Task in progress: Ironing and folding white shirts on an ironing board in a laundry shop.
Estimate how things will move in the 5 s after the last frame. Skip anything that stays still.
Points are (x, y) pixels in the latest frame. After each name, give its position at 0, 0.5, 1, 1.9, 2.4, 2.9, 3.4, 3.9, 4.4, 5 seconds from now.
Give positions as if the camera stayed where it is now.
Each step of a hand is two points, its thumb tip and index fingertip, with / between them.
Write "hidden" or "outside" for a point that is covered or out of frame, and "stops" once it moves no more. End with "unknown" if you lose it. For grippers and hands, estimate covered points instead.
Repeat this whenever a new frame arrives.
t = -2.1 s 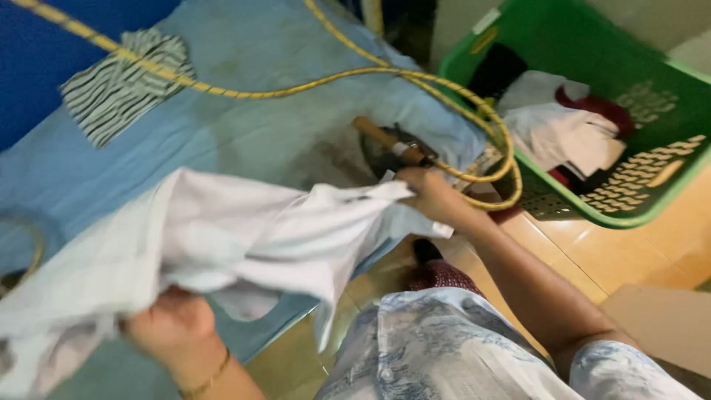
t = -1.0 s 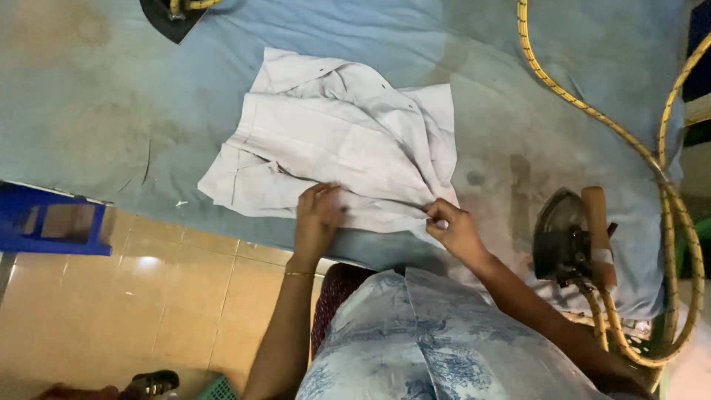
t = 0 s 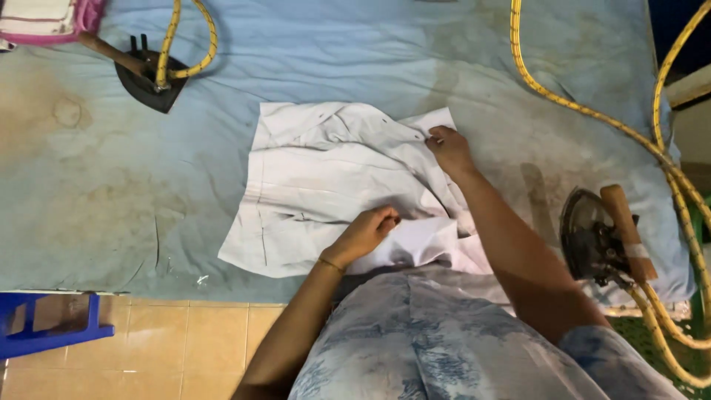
white short-sleeved shirt: (350, 183) (350, 181) (361, 190) (357, 197) stops
left hand: (395, 221)/(396, 218) (386, 215)/(385, 212) (380, 214)/(375, 205) (382, 222)/(382, 215) (389, 222)/(385, 218) (379, 226)/(370, 224) (372, 231)/(370, 230) (365, 215)/(367, 217) (364, 217)/(368, 218) (364, 219)/(363, 210)
right hand: (429, 140)/(431, 131) (407, 168)/(408, 165) (391, 222)/(391, 211) (393, 223)/(397, 217) (403, 217)/(408, 221) (416, 217)/(413, 216) (382, 211)/(381, 192) (375, 217)/(375, 208) (371, 225)/(372, 215) (374, 220)/(378, 215)

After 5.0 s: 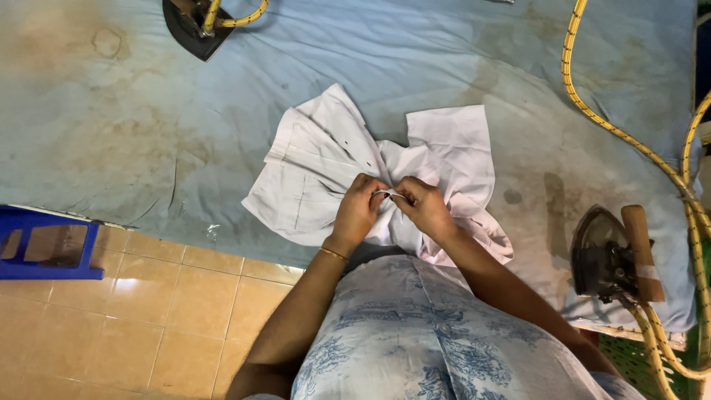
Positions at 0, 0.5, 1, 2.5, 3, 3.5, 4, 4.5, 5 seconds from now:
left hand: (384, 195)/(385, 187) (391, 200)/(388, 193) (392, 201)/(386, 198) (370, 202)/(365, 202) (370, 203)/(368, 200) (372, 203)/(369, 198) (373, 197)/(373, 190) (372, 200)/(370, 193) (382, 205)/(380, 188)
right hand: (392, 199)/(397, 195) (402, 198)/(403, 194) (403, 198)/(406, 197) (387, 196)/(379, 190) (387, 195)/(379, 191) (378, 207)/(378, 193) (381, 199)/(386, 190) (383, 196)/(386, 189) (396, 193)/(395, 189)

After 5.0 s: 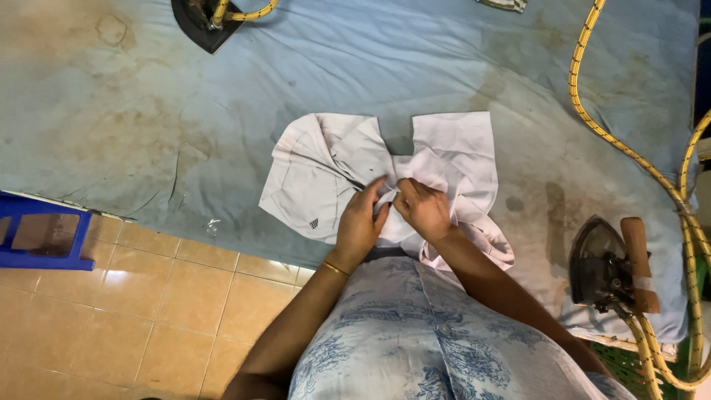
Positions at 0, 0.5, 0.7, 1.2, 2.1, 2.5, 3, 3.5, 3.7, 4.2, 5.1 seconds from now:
white short-sleeved shirt: (389, 180) (386, 183) (384, 186) (381, 193) (386, 191) (386, 192) (386, 191) (388, 190) (389, 189) (391, 178) (444, 195)
left hand: (388, 205)/(386, 187) (362, 216)/(363, 209) (361, 215)/(359, 211) (355, 203)/(356, 199) (359, 191)/(358, 193) (358, 193)/(358, 192) (360, 199)/(364, 179) (364, 201)/(362, 196) (364, 202)/(362, 197) (350, 208)/(351, 201) (502, 161)/(508, 157)
right hand: (402, 193)/(401, 188) (395, 206)/(402, 199) (369, 194)/(372, 176) (388, 187)/(382, 174) (369, 193)/(371, 186) (370, 196)/(370, 188) (370, 203)/(372, 188) (374, 200)/(375, 194) (373, 203)/(375, 194) (382, 220)/(373, 211) (542, 241)/(534, 237)

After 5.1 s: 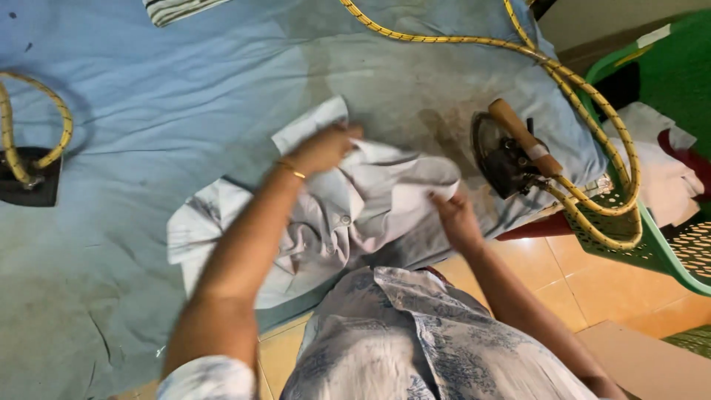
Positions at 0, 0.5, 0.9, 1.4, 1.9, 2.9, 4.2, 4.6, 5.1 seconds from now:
white short-sleeved shirt: (328, 211) (324, 229) (300, 241) (313, 241) (322, 244) (325, 237) (320, 222) (306, 220) (223, 215)
left hand: (355, 153)/(358, 146) (222, 199)/(215, 201) (240, 225)/(235, 214) (290, 208)/(285, 203) (297, 209)/(294, 210) (266, 203)/(265, 193) (253, 220)/(247, 206) (163, 235)/(161, 237) unknown
right hand: (433, 198)/(427, 197) (429, 188)/(415, 182) (359, 201)/(356, 182) (313, 196)/(324, 192) (327, 199)/(346, 188) (394, 167)/(391, 168) (394, 146)/(395, 148) (391, 132)/(390, 130) unknown

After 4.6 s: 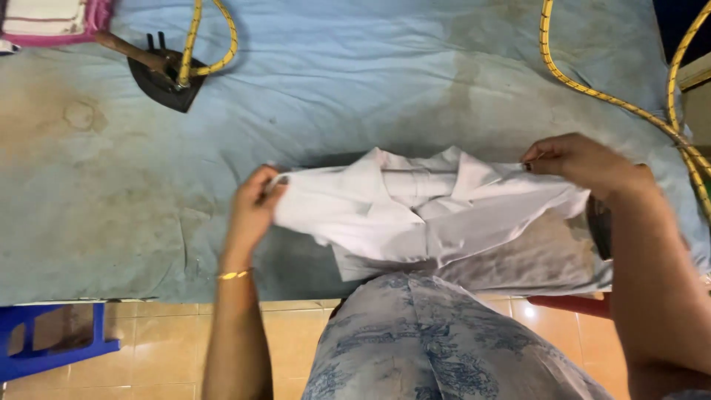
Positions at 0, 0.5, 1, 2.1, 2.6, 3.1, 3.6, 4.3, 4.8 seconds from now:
white short-sleeved shirt: (417, 217) (341, 186) (262, 153) (421, 183) (419, 189) (426, 201) stops
wooden-handled steam iron with yellow hoses: (605, 222) (605, 222) (605, 222) (605, 222) (605, 222) (605, 222) (613, 210) (514, 197) (502, 157)

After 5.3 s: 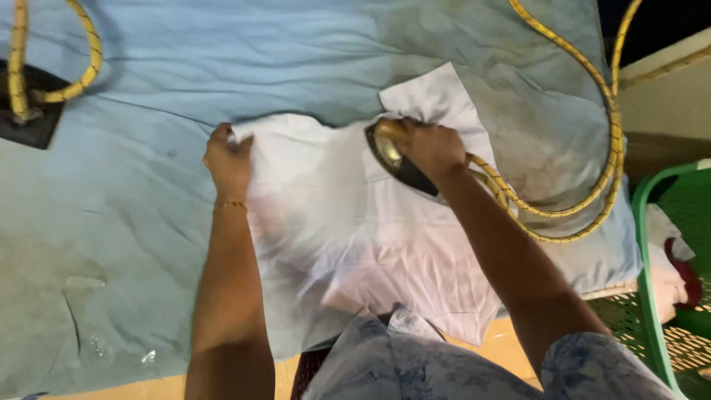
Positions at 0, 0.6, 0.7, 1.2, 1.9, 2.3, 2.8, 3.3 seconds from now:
white short-sleeved shirt: (367, 217) (360, 201) (355, 209) (357, 196) (357, 196) (357, 196) (352, 179) (362, 172)
wooden-handled steam iron with yellow hoses: (405, 156) (302, 112) (285, 112) (159, 84) (386, 197) (396, 291) (470, 278) (261, 277)
left hand: (250, 136)/(232, 127) (225, 118)/(213, 112) (215, 116)/(205, 112) (208, 178)/(202, 178) (251, 209)/(240, 180) (254, 215)/(242, 185) (246, 281)/(215, 277) (232, 290)/(201, 287)
right hand: (394, 148)/(408, 134) (332, 119)/(344, 106) (320, 113)/(332, 97) (235, 91)/(242, 81) (412, 176)/(420, 174) (401, 286)/(401, 270) (473, 243)/(470, 209) (297, 215)/(272, 201)

